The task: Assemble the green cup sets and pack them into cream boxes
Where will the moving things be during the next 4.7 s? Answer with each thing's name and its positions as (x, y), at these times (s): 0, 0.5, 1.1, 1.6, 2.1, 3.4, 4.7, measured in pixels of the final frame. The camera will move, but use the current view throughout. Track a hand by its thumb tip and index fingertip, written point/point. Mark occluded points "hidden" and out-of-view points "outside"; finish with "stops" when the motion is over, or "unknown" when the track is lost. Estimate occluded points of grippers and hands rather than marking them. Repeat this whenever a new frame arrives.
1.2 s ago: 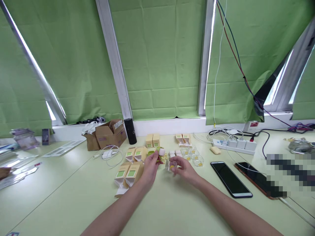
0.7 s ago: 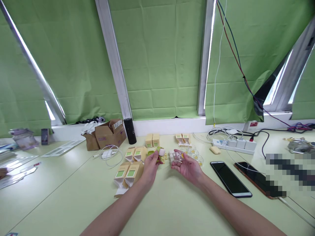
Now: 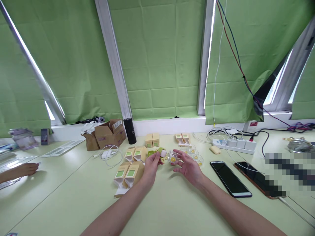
clear cup with yellow print: (173, 158) (172, 159) (171, 160) (170, 162) (170, 165) (171, 161) (174, 159)
green and white cup insert: (162, 153) (164, 154) (165, 155) (167, 156) (168, 158) (171, 157) (173, 156)
left hand: (160, 152)/(163, 156) (163, 153)/(165, 158) (165, 153)/(166, 158) (168, 155)/(167, 158) (169, 158)/(168, 159) (170, 163)/(166, 154) (167, 161)/(168, 160)
right hand: (181, 154)/(175, 151) (180, 155)/(174, 152) (181, 155)/(174, 153) (175, 162)/(173, 156) (172, 166)/(172, 158) (174, 162)/(175, 153) (179, 157)/(176, 151)

